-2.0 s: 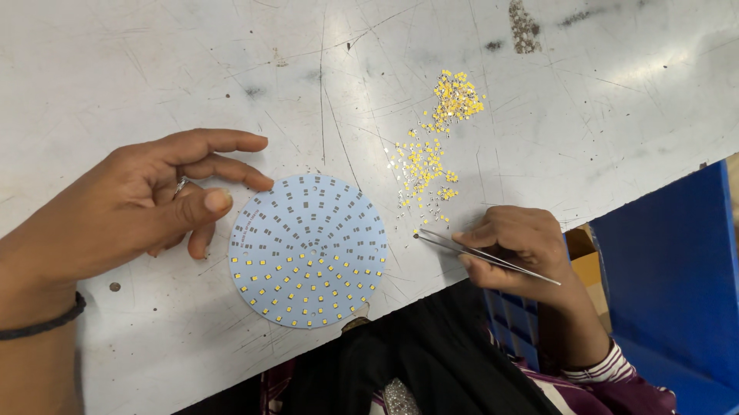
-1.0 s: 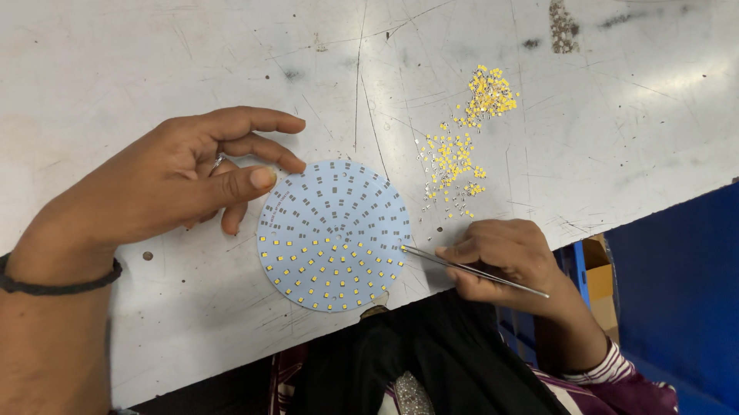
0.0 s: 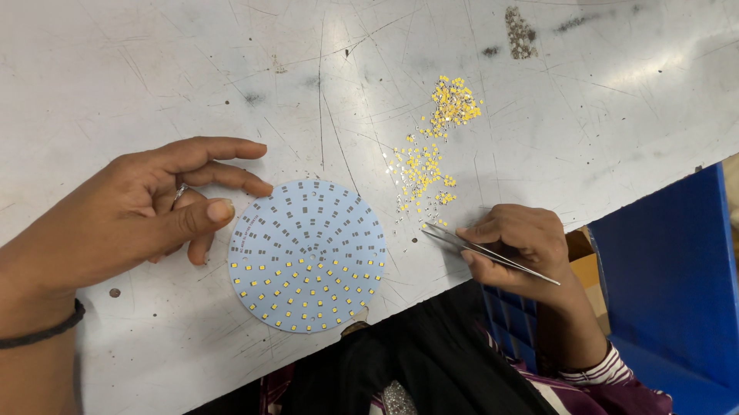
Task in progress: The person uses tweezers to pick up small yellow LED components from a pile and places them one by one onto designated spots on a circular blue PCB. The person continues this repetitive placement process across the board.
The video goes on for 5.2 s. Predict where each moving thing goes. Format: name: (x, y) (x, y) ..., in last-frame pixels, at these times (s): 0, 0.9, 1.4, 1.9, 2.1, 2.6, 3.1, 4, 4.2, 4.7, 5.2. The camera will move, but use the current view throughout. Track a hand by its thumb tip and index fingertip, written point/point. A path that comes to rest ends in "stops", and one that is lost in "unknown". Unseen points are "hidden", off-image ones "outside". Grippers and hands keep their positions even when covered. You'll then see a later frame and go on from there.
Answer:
metal tweezers: (491, 255) (443, 276) (461, 277) (461, 316) (419, 333) (483, 246) (422, 293) (407, 263) (409, 266) (404, 298) (365, 307)
round blue circuit board: (307, 256) (307, 256) (307, 256) (307, 256) (290, 252) (298, 261) stops
left hand: (231, 204)/(251, 156) (238, 208)/(264, 155) (235, 208)/(261, 155) (163, 170)/(205, 135) (181, 165)/(226, 134) (226, 197)/(265, 154) (217, 206)/(261, 152) (214, 213)/(259, 148) (198, 198)/(249, 144) (74, 111)/(196, 85) outside/(144, 29)
right hand: (463, 250)/(468, 235) (413, 277)/(419, 267) (424, 277)/(428, 267) (448, 319)/(434, 310) (406, 340)/(400, 329) (456, 234)/(466, 220) (395, 292)/(393, 277) (379, 275)/(373, 257) (380, 273)/(377, 257) (374, 289)/(374, 282) (348, 300)/(339, 297)

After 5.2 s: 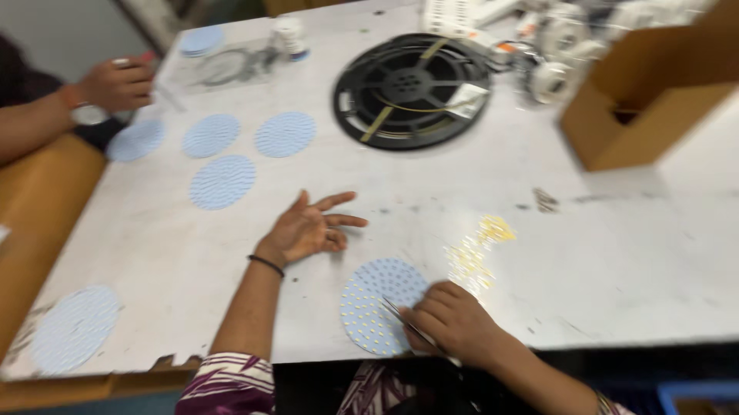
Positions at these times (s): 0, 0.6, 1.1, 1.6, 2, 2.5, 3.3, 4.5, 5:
metal tweezers: (418, 330) (423, 329) (422, 326) (415, 322) (411, 300) (415, 287) (426, 297) (502, 307) (527, 321)
left hand: (300, 188)/(354, 196) (292, 196)/(351, 200) (295, 196)/(353, 210) (310, 213)/(353, 221) (252, 173)/(304, 173) outside outside (342, 213)/(363, 218) (324, 202)/(343, 219)
right hand: (409, 326)/(404, 313) (415, 331)/(411, 315) (410, 319)/(409, 305) (408, 317)/(390, 300) (403, 304)/(396, 290) (415, 310)/(413, 291) (408, 302)/(405, 281) (518, 301)/(495, 292) (532, 316)/(502, 325)

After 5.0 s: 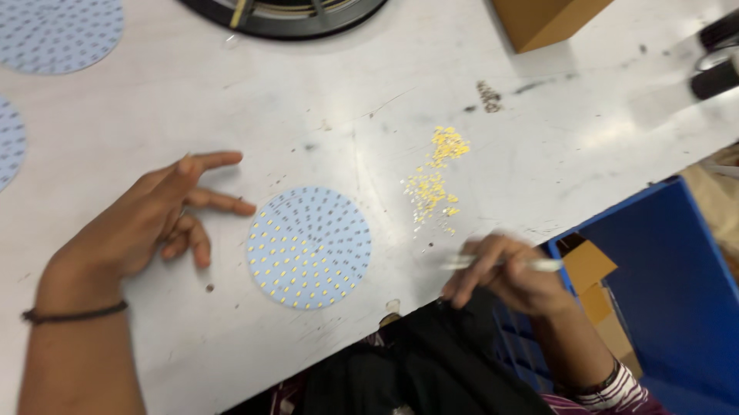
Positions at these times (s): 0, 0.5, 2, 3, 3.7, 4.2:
metal tweezers: (502, 264) (519, 140) (432, 278) (420, 276) (417, 259) (410, 252)
left hand: (194, 152)/(232, 166) (184, 156)/(238, 170) (210, 172)/(257, 172) (209, 161)/(247, 161) stops
right hand: (507, 257)/(473, 272) (493, 126)/(480, 120) (414, 280)/(420, 268) (396, 273)/(401, 259) (403, 259)/(408, 255) (401, 253)/(411, 248)

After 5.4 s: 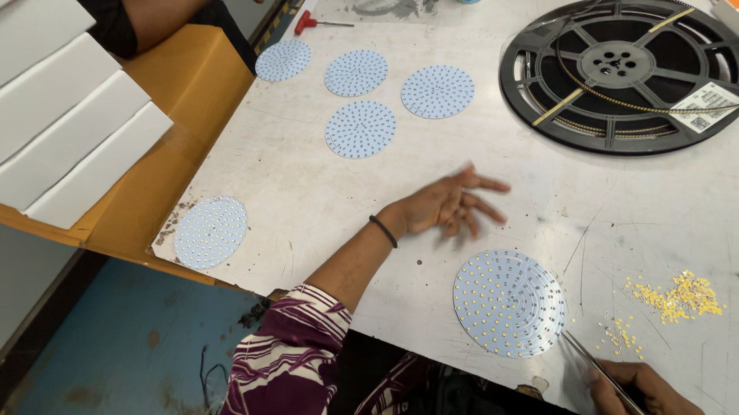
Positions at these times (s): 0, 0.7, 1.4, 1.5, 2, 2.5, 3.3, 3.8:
metal tweezers: (606, 376) (603, 385) (667, 409) (662, 406) (655, 402) outside outside (589, 394)
round blue circuit board: (509, 303) (509, 303) (509, 303) (509, 303) (509, 303) (530, 312) (531, 314) (527, 336)
left hand: (471, 163)/(507, 186) (590, 250)/(630, 269) (493, 214)/(505, 236) (499, 217)/(510, 241) (496, 222)/(505, 241) (499, 221)/(513, 240) (521, 229)/(528, 248) (524, 236)/(529, 255)
right hand: (598, 371)/(610, 372) (605, 386)/(612, 393) (639, 383)/(656, 390) (637, 389)/(655, 392) (629, 386)/(645, 383) (668, 399)/(681, 411) outside (569, 372)/(582, 377)

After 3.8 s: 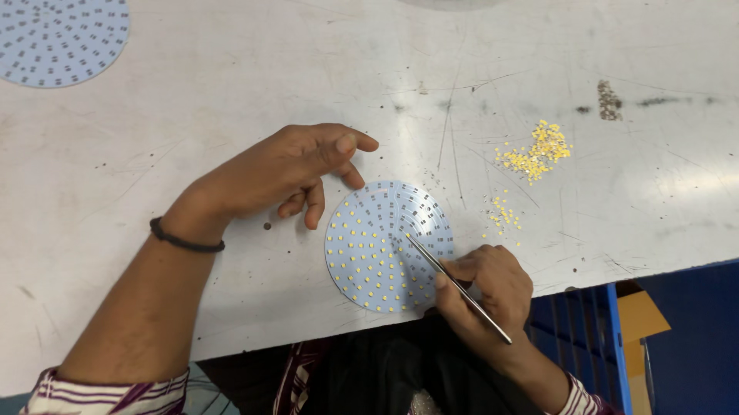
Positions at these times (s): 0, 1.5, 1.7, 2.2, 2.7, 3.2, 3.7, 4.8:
metal tweezers: (460, 289) (540, 264) (539, 262) (538, 260) (536, 271) (413, 286) (439, 282) (568, 232)
left hand: (352, 140)/(369, 148) (336, 149)/(351, 154) (334, 150)/(353, 153) (333, 154)/(351, 155) (345, 163)/(363, 154) (348, 159)/(360, 152) (344, 164)/(363, 153) (338, 179)/(336, 165)
right hand: (438, 273)/(451, 273) (522, 251)/(536, 247) (520, 249)/(535, 246) (517, 246)/(533, 243) (514, 251)/(527, 254) (392, 278)/(405, 268) (421, 275)/(431, 265) (546, 224)/(555, 216)

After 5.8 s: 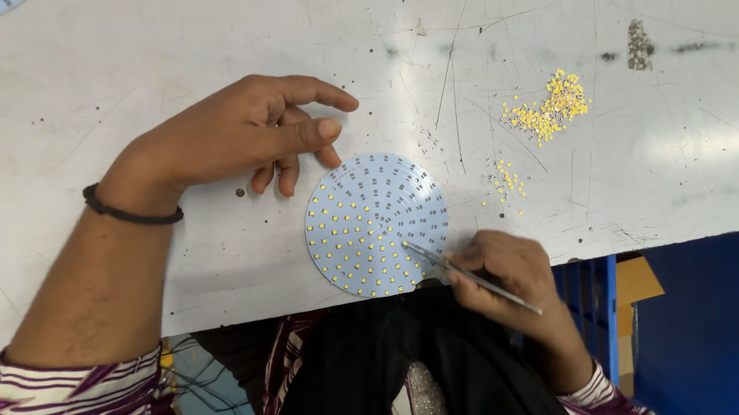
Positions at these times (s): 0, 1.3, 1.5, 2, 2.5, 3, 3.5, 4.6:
metal tweezers: (473, 278) (551, 246) (551, 247) (481, 301) (469, 288) (586, 258) (590, 257) (485, 282)
left hand: (333, 130)/(354, 105) (336, 129)/(343, 111) (336, 126)/(342, 110) (332, 123)/(349, 97) (326, 126)/(347, 99) (321, 123)/(324, 102) (315, 122)/(318, 103) (329, 128)/(346, 101)
right hand: (447, 274)/(462, 269) (526, 239)/(541, 229) (524, 243)/(539, 231) (457, 285)/(472, 280) (444, 277)/(458, 271) (564, 249)/(577, 244) (564, 246)/(583, 246) (459, 274)/(471, 266)

